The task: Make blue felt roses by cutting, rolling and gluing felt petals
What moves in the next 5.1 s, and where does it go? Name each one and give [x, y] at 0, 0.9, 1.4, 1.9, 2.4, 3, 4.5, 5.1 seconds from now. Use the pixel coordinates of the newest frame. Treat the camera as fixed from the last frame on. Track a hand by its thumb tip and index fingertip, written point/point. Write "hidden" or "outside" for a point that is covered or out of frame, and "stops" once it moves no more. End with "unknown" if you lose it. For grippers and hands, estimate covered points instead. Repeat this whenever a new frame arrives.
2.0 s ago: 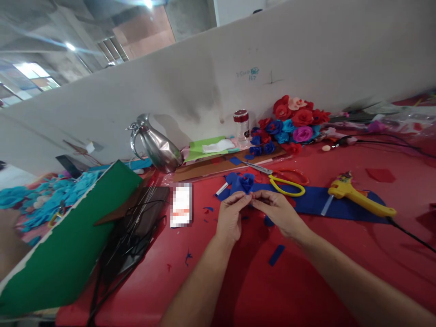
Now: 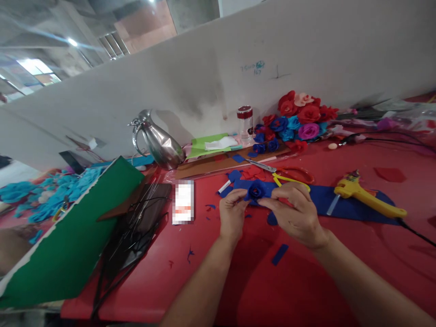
blue felt rose: [256, 192] [260, 193] [258, 187] [270, 198] [269, 199] [252, 187] [254, 190] [256, 193]
left hand: [251, 199]/[254, 195] [254, 201]/[257, 199] [257, 198]/[254, 204] [262, 202]/[259, 209] [263, 204]/[258, 208] [258, 198]/[254, 196] [262, 198]/[258, 199] [263, 199]/[258, 201]
right hand: [268, 200]/[255, 205] [263, 204]/[252, 205] [278, 195]/[269, 193] [268, 191]/[268, 198] [280, 180]/[273, 183] [254, 206]/[262, 200] [260, 202]/[259, 201] [264, 202]/[256, 202]

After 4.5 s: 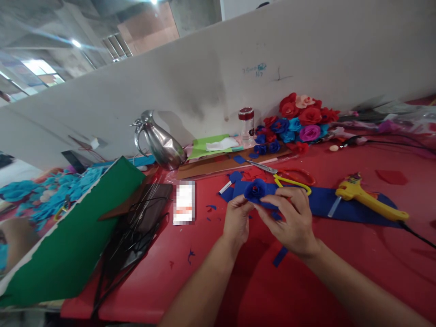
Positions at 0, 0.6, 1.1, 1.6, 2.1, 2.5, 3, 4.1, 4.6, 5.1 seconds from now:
blue felt rose: [255, 191] [257, 194] [254, 188] [236, 175] [226, 172] [235, 179] [227, 174] [233, 173] [232, 172] [227, 174]
scissors with yellow and red handles: [283, 177] [283, 177] [283, 177] [283, 177] [275, 177] [279, 176] [274, 175] hidden hidden hidden
left hand: [263, 200]/[259, 200] [264, 200]/[259, 203] [258, 198]/[255, 195] [235, 185]/[233, 184] [231, 184]/[227, 184] [236, 188]/[233, 185] [228, 183]/[225, 183] [230, 185]/[227, 185] [229, 184]/[226, 185] [225, 183]/[224, 183]
right hand: [261, 203]/[261, 202] [265, 204]/[258, 203] [278, 192]/[272, 191] [291, 188]/[285, 179] [295, 182]/[290, 173] [293, 181]/[287, 171] [271, 187]/[268, 171] unknown

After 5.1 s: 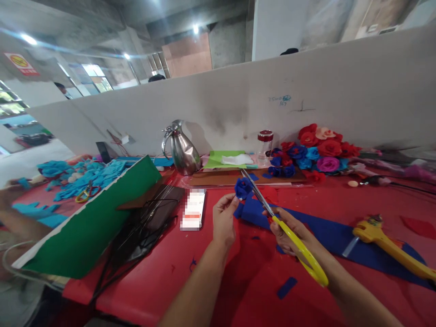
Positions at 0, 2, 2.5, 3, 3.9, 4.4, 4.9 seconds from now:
blue felt rose: [243, 189] [234, 188] [240, 190] [247, 192] [248, 191] [244, 191] [240, 189]
scissors with yellow and red handles: hidden [294, 229] [287, 225] [287, 225] [287, 224] [287, 226] [289, 227]
left hand: [241, 197]/[238, 197] [230, 194]/[229, 194] [236, 195]/[235, 198] [242, 197]/[241, 202] [243, 197]/[243, 204] [237, 195]/[236, 202] [232, 194]/[233, 198]

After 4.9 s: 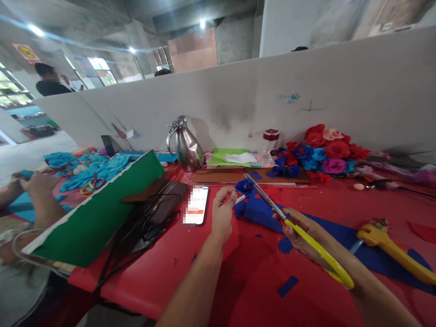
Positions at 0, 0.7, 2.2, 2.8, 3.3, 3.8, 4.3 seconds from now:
blue felt rose: [244, 187] [241, 188] [262, 192] [256, 194] [265, 202] [265, 204] [267, 206]
scissors with yellow and red handles: [293, 226] [300, 230] [287, 200] [293, 200] stops
left hand: [236, 192]/[237, 195] [235, 191]/[235, 191] [259, 202]/[257, 203] [259, 204]/[257, 204] [276, 216]/[272, 214] stops
right hand: [278, 226]/[274, 222] [285, 231]/[280, 228] [298, 197]/[282, 190] [291, 200]/[283, 195] [271, 213]/[271, 211] [274, 214]/[269, 211] [275, 216]/[274, 218]

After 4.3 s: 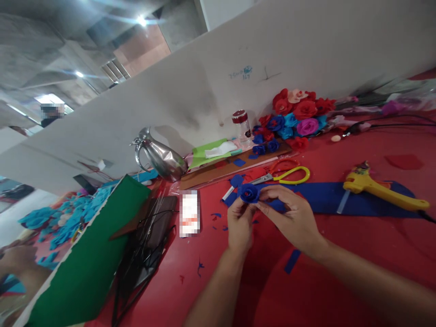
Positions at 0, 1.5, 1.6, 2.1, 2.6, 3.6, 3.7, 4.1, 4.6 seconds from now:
blue felt rose: [249, 193] [253, 195] [252, 195] [254, 199] [259, 192] [254, 198] stops
left hand: [259, 202]/[258, 196] [251, 207]/[260, 208] [251, 206]/[260, 206] [253, 207]/[263, 205] [257, 199]/[260, 205] [243, 200]/[245, 209] [243, 200]/[246, 209] [241, 196]/[244, 207] [232, 191]/[238, 210]

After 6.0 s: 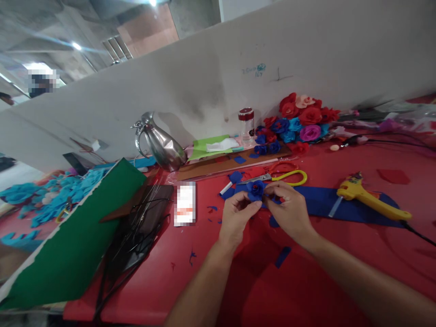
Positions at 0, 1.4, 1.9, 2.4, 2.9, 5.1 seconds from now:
blue felt rose: [256, 190] [254, 190] [253, 189] [252, 191] [250, 188] [225, 180]
left hand: [264, 201]/[257, 206] [240, 190]/[243, 204] [241, 189]/[243, 199] [260, 200]/[257, 195] [255, 195]/[255, 197] [223, 186]/[224, 183]
right hand: [265, 195]/[261, 200] [262, 197]/[259, 200] [257, 198]/[256, 203] stops

